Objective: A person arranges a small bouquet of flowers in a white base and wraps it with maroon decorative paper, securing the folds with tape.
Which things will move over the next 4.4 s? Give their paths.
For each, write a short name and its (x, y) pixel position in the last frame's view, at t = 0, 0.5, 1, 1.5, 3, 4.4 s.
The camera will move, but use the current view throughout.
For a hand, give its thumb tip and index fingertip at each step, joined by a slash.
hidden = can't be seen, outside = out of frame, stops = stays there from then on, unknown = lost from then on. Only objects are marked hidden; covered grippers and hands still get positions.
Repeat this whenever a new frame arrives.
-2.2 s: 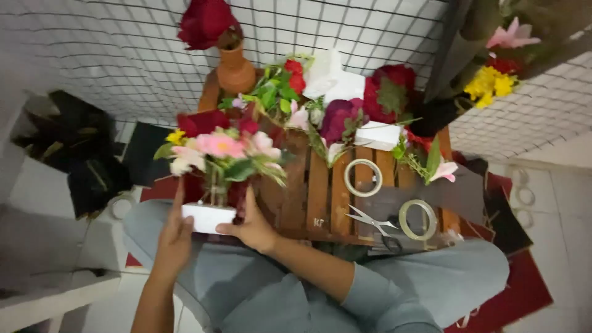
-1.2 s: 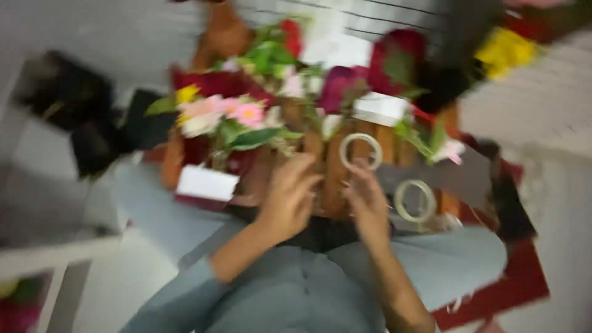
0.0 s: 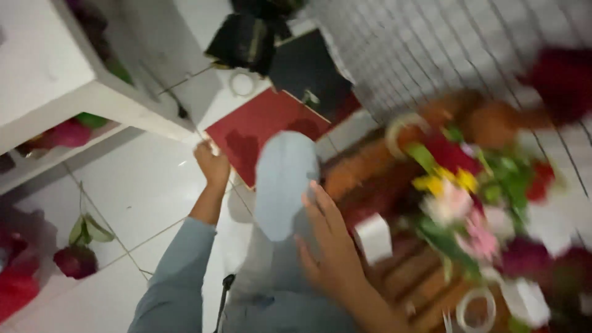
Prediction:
square maroon gold-edged sheet: hidden hidden hidden hidden (424, 303) outside
left hand: (222, 144)/(211, 141) (241, 152)/(217, 154) (236, 136)/(235, 135) (189, 147)/(175, 129) outside (462, 278)/(490, 247)
right hand: (298, 243)/(302, 198) (277, 197)/(290, 168) (272, 198)/(280, 170) (310, 260)/(315, 230) (372, 317)/(381, 307) outside

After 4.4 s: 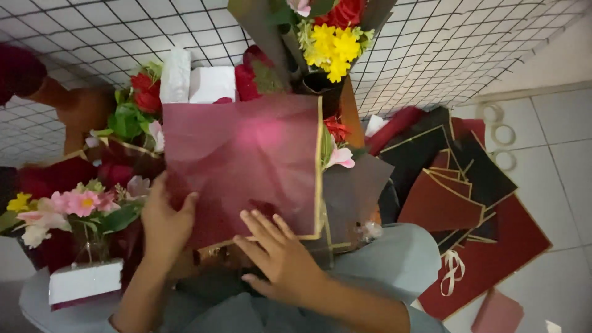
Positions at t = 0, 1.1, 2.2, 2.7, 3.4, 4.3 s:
square maroon gold-edged sheet: (242, 171) (277, 152) (277, 152) (277, 152) (277, 152) hidden
long maroon gold-edged sheet: (393, 128) (379, 143) (459, 172) (516, 199) (302, 149) (323, 189)
left hand: (192, 198)/(170, 172) (358, 197)/(365, 178) (362, 203)/(369, 186) (365, 194)/(374, 179) (204, 197)/(219, 176) (318, 176)/(352, 176)
right hand: (247, 279)/(237, 238) (357, 177)/(355, 174) (431, 226)/(438, 209) (522, 233)/(531, 232) (227, 234)/(206, 205) (369, 224)/(370, 207)

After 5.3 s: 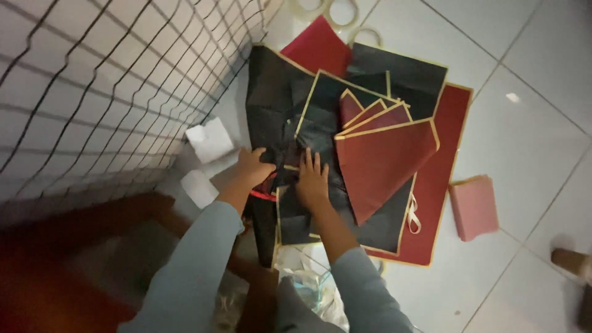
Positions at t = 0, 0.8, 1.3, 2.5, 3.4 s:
maroon gold-edged wrapping sheet: (317, 48) (292, 65) (308, 71) outside outside
black gold-edged wrapping paper: (276, 134) (274, 171) (275, 163) (197, 294) hidden
left hand: (275, 163)/(263, 147) (287, 214)/(284, 217) (283, 178)/(284, 183) (153, 282)/(176, 267) outside
right hand: (301, 180)/(301, 160) (274, 121)/(272, 107) (291, 117)/(295, 104) outside outside

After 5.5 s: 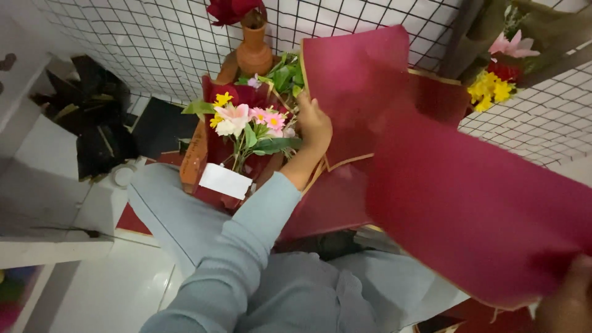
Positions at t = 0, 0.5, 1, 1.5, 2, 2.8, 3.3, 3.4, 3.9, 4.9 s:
maroon gold-edged wrapping sheet: (481, 213) (465, 193) (446, 227) (366, 212) (337, 188) (350, 176) (378, 186) (396, 198) (347, 188) (348, 190)
maroon gold-edged wrapping sheet: (352, 93) (369, 112) stops
left hand: (315, 102)/(311, 90) (299, 149)/(306, 127) (333, 214)/(341, 220) (307, 186)/(306, 174) (288, 159)/(291, 153) (287, 201)/(284, 195) (293, 205)/(291, 202) (303, 203)/(301, 198) (308, 179)/(298, 166) (346, 244)/(349, 207)
right hand: (591, 260)/(569, 259) (572, 224)/(571, 217) (500, 221)/(528, 219) (444, 228)/(444, 228) (399, 217)/(404, 199) (399, 215)/(406, 209) (435, 212)/(440, 199) (451, 202)/(457, 182) (313, 166)/(308, 151) (362, 196)/(357, 189)

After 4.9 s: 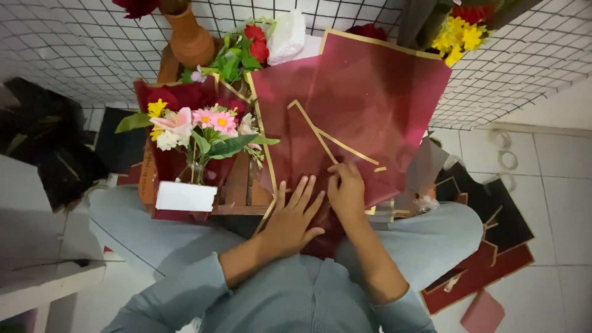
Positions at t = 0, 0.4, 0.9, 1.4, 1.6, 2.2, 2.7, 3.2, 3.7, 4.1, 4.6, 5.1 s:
long maroon gold-edged sheet: (365, 116) (365, 116) (365, 116) (365, 116) (368, 115) (335, 100) (335, 100) (335, 100) (335, 100) (335, 100) (339, 103) (328, 89)
maroon gold-edged wrapping sheet: (319, 176) (329, 180) (326, 183) (329, 180) (329, 178) (309, 169) (316, 173) (318, 170) (306, 168) stops
yellowish clear tape roll: hidden hidden hidden hidden hidden hidden (397, 176) (323, 189) stops
left hand: (325, 232)/(323, 194) (314, 226)/(318, 195) (299, 193)/(309, 183) (297, 189)/(304, 181) (294, 187)/(300, 179) (284, 180)/(288, 170) (289, 184)/(293, 174) (287, 186)/(292, 176) (287, 197)/(293, 182) (298, 208)/(299, 191) (300, 212)/(301, 195) (298, 213)/(301, 195)
right hand: (335, 178)/(328, 172) (339, 180)/(335, 175) (341, 182)/(334, 172) (399, 188)/(423, 183) (384, 187)/(405, 180) (369, 174)/(365, 157) (409, 196)/(405, 194) (336, 207)/(327, 207) (326, 209)/(327, 202) (331, 208)/(328, 194) (367, 159)/(363, 156) (332, 164)/(339, 133)

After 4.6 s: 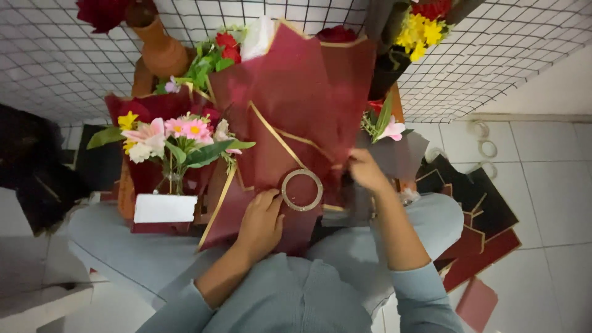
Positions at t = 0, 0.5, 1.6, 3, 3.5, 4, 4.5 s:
long maroon gold-edged sheet: (310, 102) (295, 89) (292, 102) stops
maroon gold-edged wrapping sheet: (282, 171) (282, 172) (277, 172) (274, 174) (265, 169) stops
yellowish clear tape roll: (302, 190) (302, 190) (302, 190) (297, 186) (299, 196) (294, 199) (286, 187)
white tape roll: hidden hidden (323, 140) (297, 148) stops
left hand: (282, 213)/(283, 196) (281, 215)/(282, 196) (279, 212)/(279, 195) (268, 210)/(277, 204) (302, 210)/(293, 196) (259, 190)/(273, 196) (283, 195)/(281, 194)
right hand: (345, 154)/(340, 152) (309, 162)/(313, 131) (346, 168)/(332, 163) (314, 194)/(307, 187) (308, 204)/(307, 190) (324, 200)/(314, 201) (295, 196)/(296, 200)

